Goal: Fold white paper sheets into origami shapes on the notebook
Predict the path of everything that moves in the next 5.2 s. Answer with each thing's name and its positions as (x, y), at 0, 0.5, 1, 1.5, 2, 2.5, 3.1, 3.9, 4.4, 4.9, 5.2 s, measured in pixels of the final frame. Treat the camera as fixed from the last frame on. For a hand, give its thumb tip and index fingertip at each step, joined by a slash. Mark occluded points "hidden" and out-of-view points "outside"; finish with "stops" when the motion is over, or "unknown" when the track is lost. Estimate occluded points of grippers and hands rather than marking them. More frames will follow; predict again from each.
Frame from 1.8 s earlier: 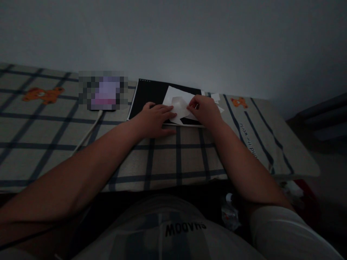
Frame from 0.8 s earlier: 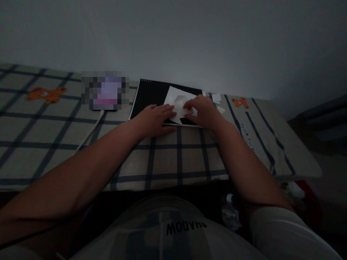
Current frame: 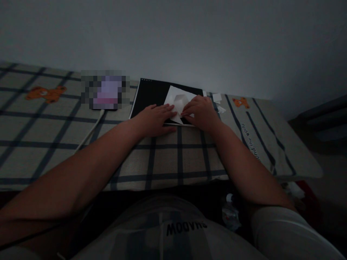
folded white origami paper: (179, 110) (179, 110) (179, 109) (179, 109) (179, 109) (180, 108) (180, 108) (179, 107) (183, 110) (183, 117) (184, 118)
left hand: (174, 128)/(176, 113) (175, 128)/(176, 113) (174, 127)/(176, 113) (176, 128)/(178, 113) (177, 129)/(177, 113) (176, 128)/(176, 117) (176, 129)/(177, 118) (183, 133)/(180, 115) (179, 136)/(181, 122) (177, 134)/(178, 126) (176, 135)/(177, 127)
right hand: (184, 114)/(180, 117) (184, 115)/(179, 118) (184, 117)/(179, 120) (185, 117)/(180, 120) (185, 120)/(182, 125) (187, 120)/(185, 124) (186, 120)/(185, 125) (186, 118)/(184, 123) (181, 114)/(181, 117) (185, 107)/(181, 109) (187, 109)/(183, 110)

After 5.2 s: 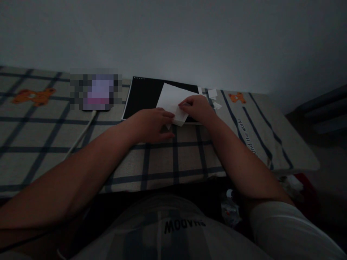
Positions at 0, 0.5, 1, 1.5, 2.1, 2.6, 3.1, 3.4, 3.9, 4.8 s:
folded white origami paper: (179, 116) (179, 115) (179, 115) (179, 116) (179, 115) (180, 116) (180, 115) (181, 114) (180, 113) (171, 106)
left hand: (172, 134)/(173, 125) (173, 135)/(174, 122) (174, 136)/(174, 121) (175, 136)/(175, 120) (175, 136)/(174, 120) (176, 135)/(174, 121) (176, 135)/(177, 120) (175, 136)/(176, 123) (174, 135)/(176, 122) (172, 127)/(171, 111)
right hand: (182, 106)/(178, 108) (182, 106)/(180, 109) (181, 106)/(181, 110) (182, 107)/(181, 111) (181, 107)/(182, 111) (181, 107)/(181, 111) (183, 103)/(182, 107) (185, 105)/(187, 109) (184, 102)/(184, 105) (176, 116)/(172, 121)

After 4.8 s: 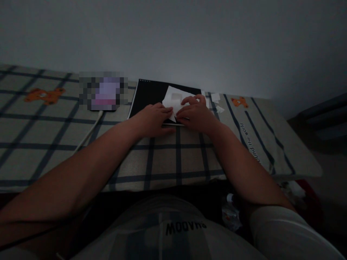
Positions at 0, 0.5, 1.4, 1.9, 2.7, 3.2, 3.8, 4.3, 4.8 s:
right hand: (180, 119)/(175, 123) (178, 116)/(176, 121) (189, 102)/(183, 101) (181, 112)/(178, 110) (180, 109)/(177, 104) (178, 114)/(177, 102) (176, 116)/(174, 105) (175, 114)/(173, 103) (175, 115)/(171, 105)

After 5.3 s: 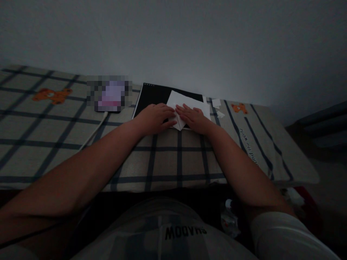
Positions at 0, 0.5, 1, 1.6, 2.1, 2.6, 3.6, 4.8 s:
left hand: (175, 123)/(175, 116) (172, 121)/(174, 112) stops
right hand: (181, 117)/(173, 109) (181, 118)/(173, 110) (181, 119)/(173, 110) (181, 119)/(175, 109) (180, 120)/(174, 113) (179, 119)/(173, 113) (182, 116)/(173, 109) (182, 116)/(178, 114)

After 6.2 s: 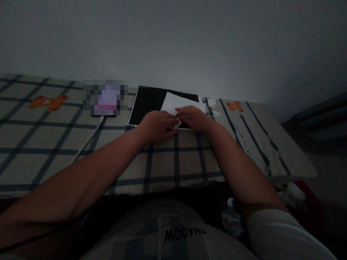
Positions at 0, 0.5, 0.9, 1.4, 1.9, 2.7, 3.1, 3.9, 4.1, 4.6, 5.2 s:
folded white origami paper: (177, 121) (174, 115) (175, 115) (176, 115) (175, 115) (174, 115) (174, 115) (171, 112) (172, 111) (168, 118) (167, 118)
left hand: (175, 130)/(178, 124) (167, 111)/(169, 111) (171, 112)/(171, 113) (170, 113)/(171, 113) (171, 114)/(171, 114) (171, 114)/(170, 114) (171, 113)/(170, 113) (166, 107)/(161, 93) (166, 110)/(160, 91) (166, 110)/(165, 94) (166, 114)/(160, 99)
right hand: (179, 118)/(173, 118) (176, 114)/(173, 114) (175, 111)/(175, 115) (176, 111)/(175, 114) (176, 113)/(173, 116) (174, 114)/(172, 116) (175, 113)/(172, 115) (177, 112)/(175, 114) (178, 111)/(174, 113) (176, 113)/(171, 114) (181, 112)/(178, 114)

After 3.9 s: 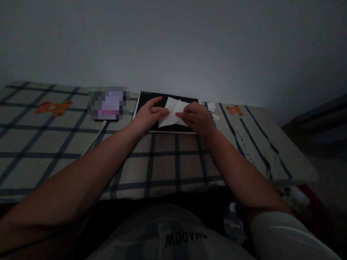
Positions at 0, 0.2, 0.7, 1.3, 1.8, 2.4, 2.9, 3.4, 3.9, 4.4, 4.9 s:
folded white origami paper: (172, 116) (173, 115) (169, 122) (168, 122) (173, 118) (177, 119) (177, 118) (176, 123) stops
left hand: (167, 111)/(163, 98) (167, 114)/(161, 96) (167, 114)/(167, 99) (167, 119)/(162, 103) (171, 122)/(173, 113) (169, 129)/(172, 118) (173, 138)/(175, 120) (171, 136)/(175, 125) (170, 135)/(174, 122) (168, 137)/(172, 124) (171, 136)/(173, 122)
right hand: (179, 116)/(176, 118) (179, 115)/(175, 117) (177, 118)/(173, 118) (182, 116)/(179, 118) (181, 122)/(179, 123) (186, 115)/(186, 117) (184, 116)/(178, 111) (187, 127)/(177, 124) (184, 122)/(181, 124) (184, 118)/(184, 120) (183, 120)/(184, 121)

